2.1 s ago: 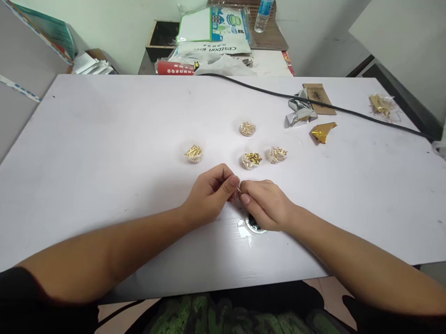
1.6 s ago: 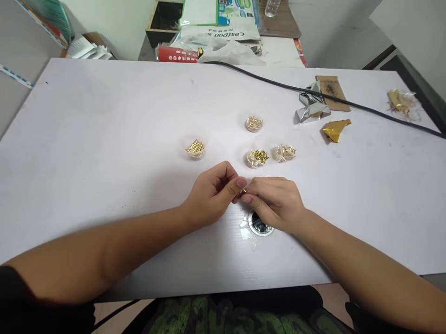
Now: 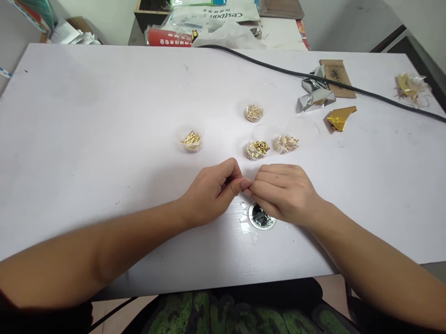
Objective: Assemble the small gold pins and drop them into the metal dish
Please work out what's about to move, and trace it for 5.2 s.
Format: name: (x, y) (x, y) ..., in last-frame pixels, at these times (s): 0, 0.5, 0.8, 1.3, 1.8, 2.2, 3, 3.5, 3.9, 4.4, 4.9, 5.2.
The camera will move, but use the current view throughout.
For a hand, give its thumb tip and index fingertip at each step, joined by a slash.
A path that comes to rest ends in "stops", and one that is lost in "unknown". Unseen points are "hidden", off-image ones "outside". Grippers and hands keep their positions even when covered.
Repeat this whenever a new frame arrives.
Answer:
small gold pin: (249, 189) (249, 189) (250, 189) (250, 195) (250, 195) (250, 196) (248, 200) (247, 202) (247, 200) (246, 197) (240, 193) (241, 188)
left hand: (251, 182)/(233, 187) (251, 180)/(233, 188) (256, 186)/(235, 190) (262, 187)/(239, 192) (264, 183)/(238, 193) (263, 193)/(238, 194) (259, 197)/(234, 198) (252, 193)/(232, 199) (255, 196)/(232, 199) (258, 195)/(234, 196) (245, 175)/(235, 186) (243, 176)/(235, 183)
right hand: (248, 186)/(266, 201) (245, 192)/(253, 201) (244, 194)/(251, 203) (244, 203)/(247, 208) (248, 205)/(248, 209) (248, 207)/(246, 211) (243, 209)/(248, 211) (241, 207)/(250, 211) (246, 207)/(252, 211) (244, 202)/(251, 209) (247, 194)/(245, 202) (248, 189)/(244, 200)

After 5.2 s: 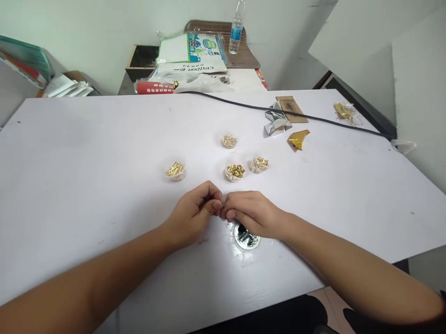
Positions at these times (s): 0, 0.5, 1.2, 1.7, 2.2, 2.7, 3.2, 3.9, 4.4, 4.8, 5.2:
left hand: (222, 200)/(217, 207) (231, 202)/(219, 217) (234, 203)/(222, 220) (233, 201)/(220, 219) (230, 200)/(218, 217) (232, 203)/(217, 219) (234, 206)/(220, 221) (233, 204)/(217, 219) (232, 203)/(217, 217) (232, 205)/(219, 219) (231, 206)/(218, 222)
right hand: (228, 211)/(227, 222) (229, 215)/(230, 226) (228, 218)/(233, 230) (227, 217)/(233, 229) (224, 220)/(235, 230) (225, 224)/(234, 233) (228, 221)/(231, 233) (226, 223)/(234, 233) (225, 224)/(236, 233) (225, 226)/(239, 232) (225, 225)/(235, 233)

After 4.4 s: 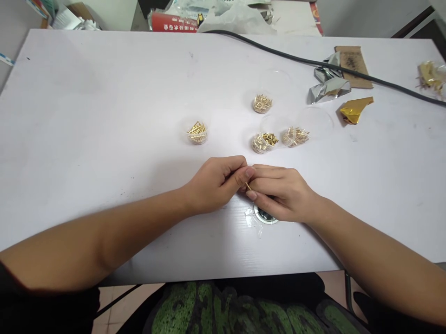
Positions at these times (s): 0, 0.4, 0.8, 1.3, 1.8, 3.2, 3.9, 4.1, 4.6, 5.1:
small gold pin: (248, 186) (249, 188) (251, 190) (251, 191) (252, 192) hidden (259, 188) (265, 189) hidden hidden
left hand: (262, 172)/(240, 186) (263, 174)/(241, 188) (262, 176)/(241, 191) (258, 179)/(237, 192) (259, 184)/(242, 197) (265, 193)/(251, 208) (259, 174)/(243, 185) (258, 179)/(241, 184) (252, 173)/(238, 184) (258, 170)/(243, 183)
right hand: (249, 194)/(261, 205) (249, 196)/(262, 205) (249, 195)/(258, 205) (253, 197)/(259, 207) (252, 199)/(253, 209) (255, 201)/(257, 217) (261, 190)/(261, 202) (268, 191)/(272, 202) (260, 183)/(276, 194) (254, 178)/(254, 176)

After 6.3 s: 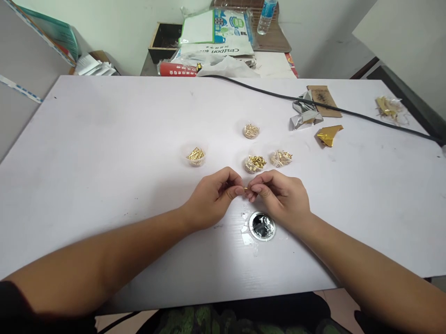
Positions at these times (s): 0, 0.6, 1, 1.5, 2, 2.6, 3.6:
left hand: (245, 187)/(240, 190) (243, 188)/(241, 189) (243, 188)/(241, 190) (240, 189)/(237, 193) (235, 189)/(235, 196) (232, 188)/(235, 197) (241, 189)/(236, 194)
right hand: (252, 183)/(253, 191) (251, 186)/(252, 191) (252, 185)/(251, 190) (252, 187)/(251, 194) (250, 188)/(249, 195) (250, 188)/(249, 193) (303, 155)/(301, 162)

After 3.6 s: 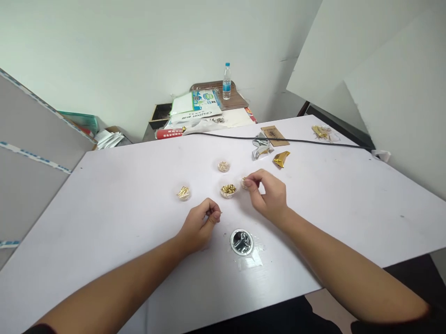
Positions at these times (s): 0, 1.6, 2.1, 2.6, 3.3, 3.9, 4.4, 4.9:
clear cup of dark gold parts: (228, 190) (228, 190) (228, 190) (228, 190) (228, 190) (230, 194) (236, 204) (238, 204)
left hand: (217, 212)/(216, 218) (222, 221)/(218, 228) (218, 219)/(217, 228) (216, 206)/(215, 216) (214, 201)/(214, 209) (216, 180)/(218, 186) (223, 184)/(222, 191) (225, 186)/(224, 193)

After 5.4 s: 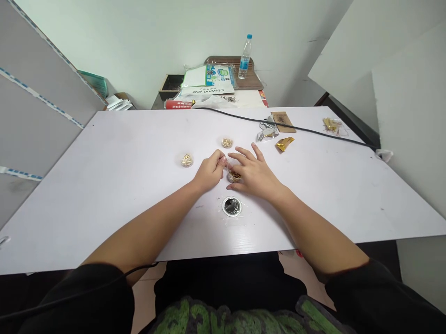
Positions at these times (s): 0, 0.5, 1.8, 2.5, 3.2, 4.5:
clear cup of dark gold parts: (234, 175) (235, 175) (233, 177) (225, 154) stops
left hand: (226, 157)/(224, 164) (227, 158)/(225, 164) (227, 158)/(224, 165) (220, 159)/(220, 166) (228, 167)/(229, 171) (225, 168)/(221, 180)
right hand: (227, 185)/(227, 170) (227, 184)/(230, 176) (236, 167)/(237, 173) (235, 160)/(233, 162) (247, 147)/(249, 145) (225, 165)/(230, 177)

